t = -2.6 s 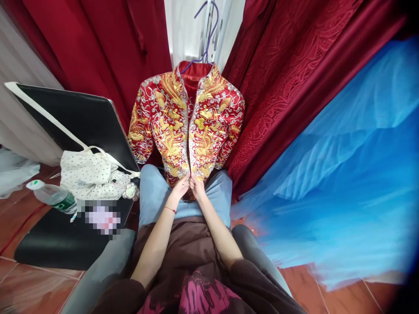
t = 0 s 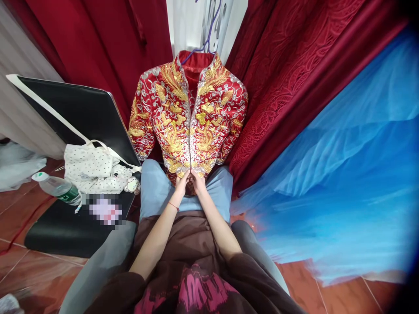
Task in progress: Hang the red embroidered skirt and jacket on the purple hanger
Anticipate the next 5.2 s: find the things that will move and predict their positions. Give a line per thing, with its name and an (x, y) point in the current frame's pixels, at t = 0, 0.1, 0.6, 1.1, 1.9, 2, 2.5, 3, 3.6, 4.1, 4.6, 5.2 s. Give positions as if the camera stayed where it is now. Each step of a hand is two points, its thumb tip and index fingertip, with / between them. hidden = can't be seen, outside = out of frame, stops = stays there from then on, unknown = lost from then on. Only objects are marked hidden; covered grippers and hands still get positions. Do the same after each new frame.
right hand: (191, 171)/(193, 170) (191, 171)/(193, 170) (190, 171)/(193, 173) (191, 170)/(191, 172) (192, 172)/(190, 171) (192, 173)/(190, 172) (184, 169)/(185, 172) (186, 157)/(185, 159) (193, 115)/(192, 120) (189, 104)/(190, 111) (190, 90)/(189, 96) (189, 95)/(201, 86)

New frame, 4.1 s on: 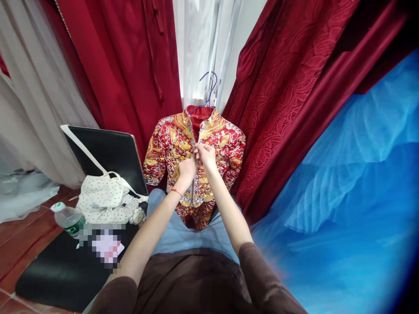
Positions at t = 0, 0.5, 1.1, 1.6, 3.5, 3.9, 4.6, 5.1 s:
right hand: (196, 143)/(196, 148) (196, 132)/(196, 137) (195, 135)/(205, 129) (199, 133)/(200, 129) (216, 118)/(218, 115) (219, 115)/(223, 117) (231, 127)/(234, 130) (227, 138)/(235, 134)

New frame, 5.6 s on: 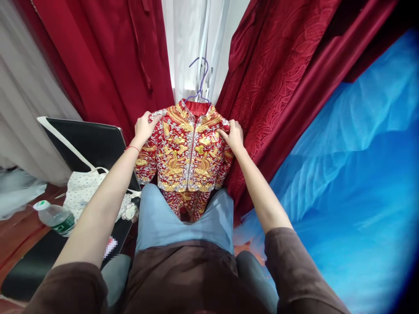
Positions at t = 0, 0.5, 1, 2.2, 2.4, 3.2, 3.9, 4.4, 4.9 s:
left hand: (160, 114)/(154, 119) (160, 114)/(154, 119) (163, 117)/(157, 122) (164, 119)/(158, 122) (164, 119)/(158, 122) (164, 120)/(157, 123) (163, 120)/(158, 123) (164, 120)/(158, 124) (186, 172)/(174, 163)
right hand: (218, 127)/(227, 124) (219, 129)/(228, 123) (199, 130)/(199, 127) (198, 127)/(201, 119) (199, 126)/(199, 121) (191, 133)/(192, 129) (191, 154)/(192, 154) (197, 178)/(194, 178) (190, 192)/(190, 189)

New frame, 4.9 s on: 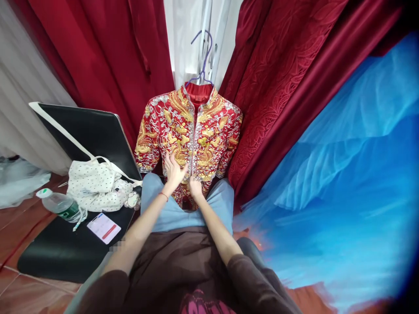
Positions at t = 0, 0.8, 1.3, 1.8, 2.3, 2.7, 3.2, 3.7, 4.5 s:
red and gold embroidered jacket: (191, 135) (192, 136) (192, 137) (203, 146) (214, 153) (216, 152) (231, 156) (201, 191) (171, 192)
red embroidered skirt: (186, 194) (186, 194) (186, 194) (186, 194) (186, 194) (182, 150) (185, 147) (191, 143) (191, 136)
left hand: (188, 163)/(174, 153) (170, 178)/(170, 181) (182, 131)/(173, 121) (160, 117)/(158, 120) (158, 86)/(148, 83) (161, 95)/(159, 102) (150, 83)/(148, 89) unknown
right hand: (191, 182)/(192, 180) (206, 186)/(206, 186) (208, 116)/(208, 110) (210, 112)/(209, 102) (220, 115)/(219, 112) (223, 110)/(218, 106) (260, 120)/(258, 120) (193, 173)/(195, 174) (206, 164)/(206, 161)

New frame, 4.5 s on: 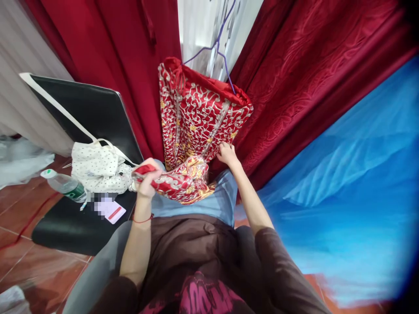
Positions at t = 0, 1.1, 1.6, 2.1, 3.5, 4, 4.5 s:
red and gold embroidered jacket: (178, 181) (199, 165) (193, 153) (187, 147) (183, 123) (159, 108) (147, 93)
red embroidered skirt: (200, 120) (212, 144) stops
left hand: (162, 169)/(161, 174) (187, 169)/(178, 169) (165, 125)/(164, 124) (163, 117)/(164, 110) (187, 76)/(188, 76) (162, 23)/(158, 25) (138, 22)/(141, 23)
right hand: (213, 152)/(213, 149) (233, 134)/(230, 146) (229, 136)/(228, 138) (220, 106)/(215, 115) (187, 22)/(181, 27) (165, 87)/(168, 81) (156, 72)/(157, 68)

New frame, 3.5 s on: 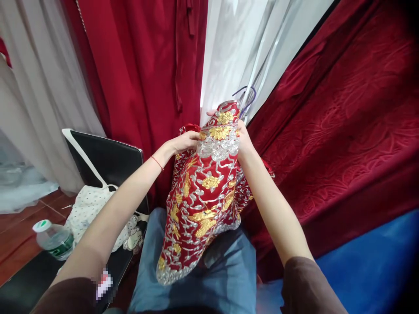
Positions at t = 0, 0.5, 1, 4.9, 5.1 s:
red and gold embroidered jacket: (200, 192) (174, 165) (166, 156) (192, 164) (187, 158)
left hand: (207, 145)/(208, 143) (189, 104)/(186, 105) (171, 104)/(172, 104) (184, 121)/(185, 115) (178, 113)/(179, 108)
right hand: (216, 117)/(208, 114) (184, 148)/(186, 142) (180, 146)/(180, 138) (202, 162)/(204, 158) (197, 148)/(197, 147)

